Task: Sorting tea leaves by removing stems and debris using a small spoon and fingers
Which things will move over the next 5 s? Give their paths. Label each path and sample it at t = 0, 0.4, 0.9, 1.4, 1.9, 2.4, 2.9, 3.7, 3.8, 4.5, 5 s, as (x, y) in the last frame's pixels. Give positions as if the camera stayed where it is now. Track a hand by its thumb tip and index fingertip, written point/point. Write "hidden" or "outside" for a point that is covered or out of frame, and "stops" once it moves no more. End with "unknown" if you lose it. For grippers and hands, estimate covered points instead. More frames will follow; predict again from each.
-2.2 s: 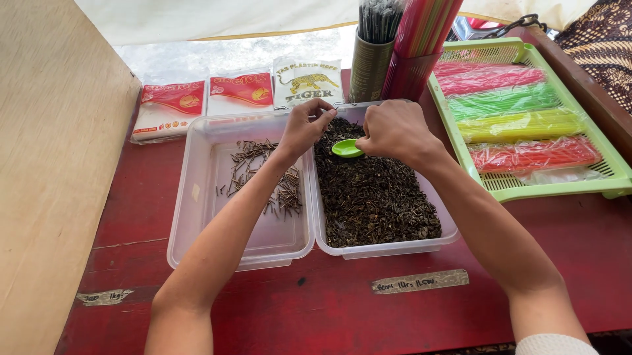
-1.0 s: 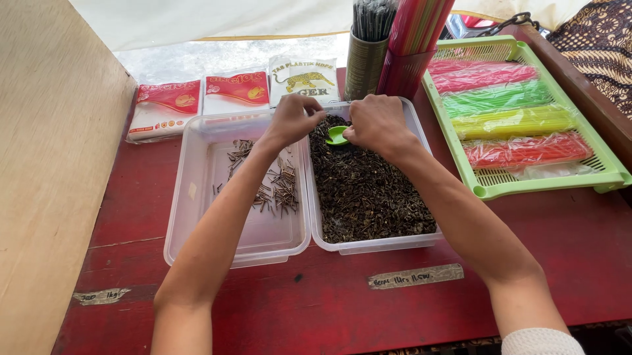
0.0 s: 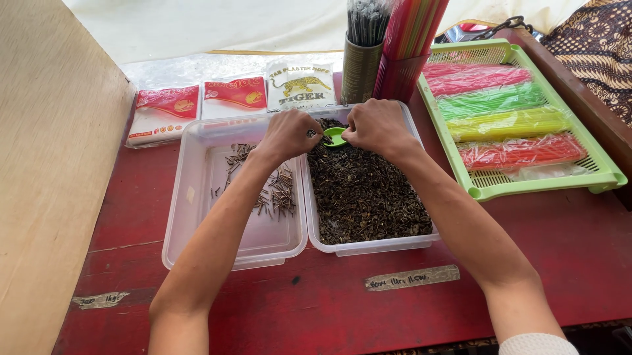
left hand: (318, 136)/(324, 133) (320, 127)/(323, 128) (323, 129)/(325, 129) (320, 126)/(322, 126) (326, 133)/(326, 135) (326, 133)/(328, 136) (327, 137)/(330, 139) (326, 135)/(332, 135) (323, 134)/(331, 134) (327, 142)/(332, 135) (330, 142)/(337, 134)
right hand: (351, 131)/(355, 137) (353, 125)/(358, 130) (351, 122)/(356, 128) (352, 121)/(357, 126) (353, 120)/(356, 123) (352, 119)/(356, 123) stops

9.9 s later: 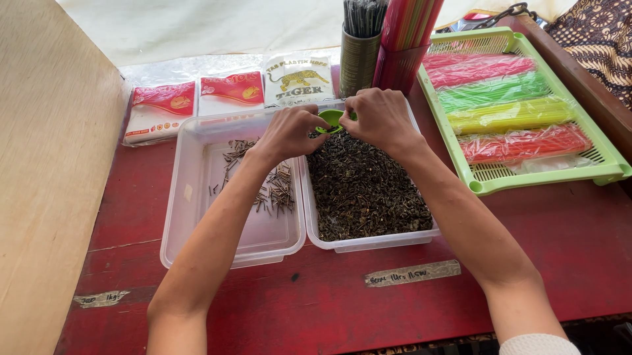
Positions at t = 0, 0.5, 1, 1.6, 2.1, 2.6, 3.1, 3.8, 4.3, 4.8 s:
small green plastic spoon: (332, 119) (333, 119) (333, 120) (339, 118) (350, 116) (351, 104) (344, 100) stops
left hand: (325, 137)/(331, 132) (329, 137)/(332, 134) (324, 134)/(328, 133) (324, 125)/(326, 124) (324, 127)/(326, 125) (324, 127)/(325, 125) (324, 127)/(325, 125) (321, 124)/(322, 121) (320, 120)/(319, 117) (319, 116)/(320, 116)
right hand: (348, 114)/(353, 118) (347, 114)/(352, 119) (348, 113)/(353, 121) (352, 109)/(355, 112) (362, 109)/(358, 108) (368, 100)/(362, 97) (359, 100)/(357, 99) (357, 101)/(356, 99) (357, 102)/(354, 99) (358, 104)/(349, 97)

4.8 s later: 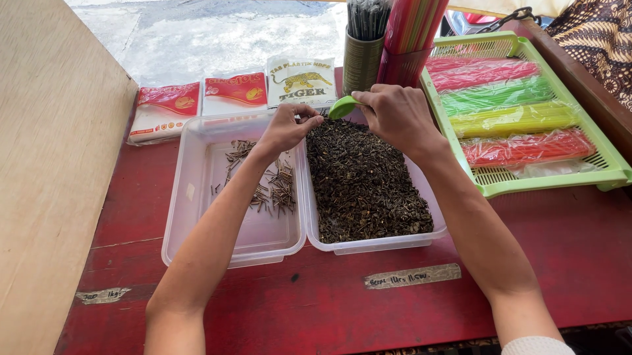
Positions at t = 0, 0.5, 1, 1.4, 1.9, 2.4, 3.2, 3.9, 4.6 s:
small green plastic spoon: (346, 106) (344, 99) (340, 102) (345, 102) (339, 100) (340, 104) (357, 110) stops
left hand: (322, 119)/(323, 118) (323, 120)/(324, 120) (323, 120)/(324, 121) (325, 122)/(325, 122) (325, 123)/(325, 123) (324, 121)/(326, 122) (320, 126)/(322, 127) (272, 157)/(270, 158) (286, 137)/(287, 138)
right hand: (360, 107)/(352, 100) (361, 102)/(354, 94) (356, 105)/(349, 97) (361, 103)/(354, 99) (355, 101)/(348, 96) (359, 106)/(347, 101) (367, 110)/(356, 99) (368, 118)/(358, 111) (358, 103)/(357, 101)

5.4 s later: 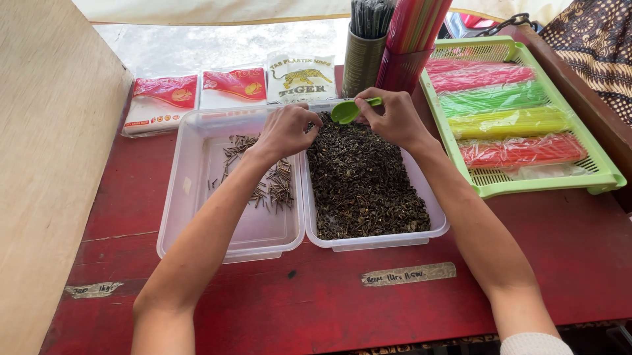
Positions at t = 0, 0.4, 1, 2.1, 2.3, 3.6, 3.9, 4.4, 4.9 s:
small green plastic spoon: (351, 110) (353, 112) (353, 121) (353, 119) (361, 113) (377, 114) (370, 133) (372, 125) (373, 131)
left hand: (316, 130)/(323, 130) (312, 123)/(323, 125) (312, 130)/(325, 131) (314, 131)/(325, 127) (316, 129)/(327, 125) (328, 131)/(330, 132) stops
right hand: (360, 101)/(352, 102) (362, 101)/(356, 107) (357, 106)/(358, 117) (357, 103)/(356, 113) (365, 95)/(364, 107) (385, 107)/(384, 113) (376, 124)/(375, 128) (374, 117)/(374, 123) (376, 125)/(374, 131)

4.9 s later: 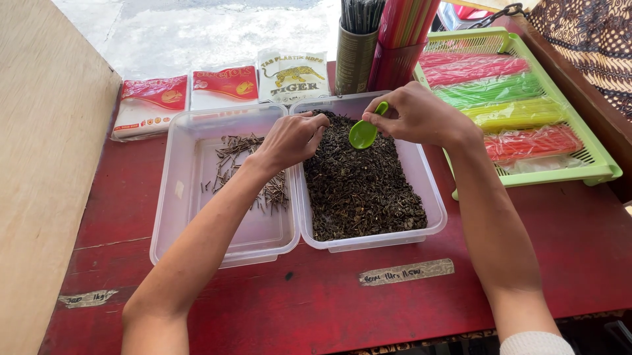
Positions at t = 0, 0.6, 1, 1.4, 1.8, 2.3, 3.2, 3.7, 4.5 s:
small green plastic spoon: (366, 129) (361, 129) (360, 130) (368, 127) (407, 153) (393, 151) (368, 124) (372, 114) (371, 121)
right hand: (370, 122)/(367, 128) (364, 119)/(365, 127) (364, 116)/(365, 127) (371, 111)/(375, 124) (397, 127)/(413, 145) (385, 128)/(395, 144) (371, 112)/(372, 121) (373, 104)/(376, 111) (374, 108)/(378, 118)

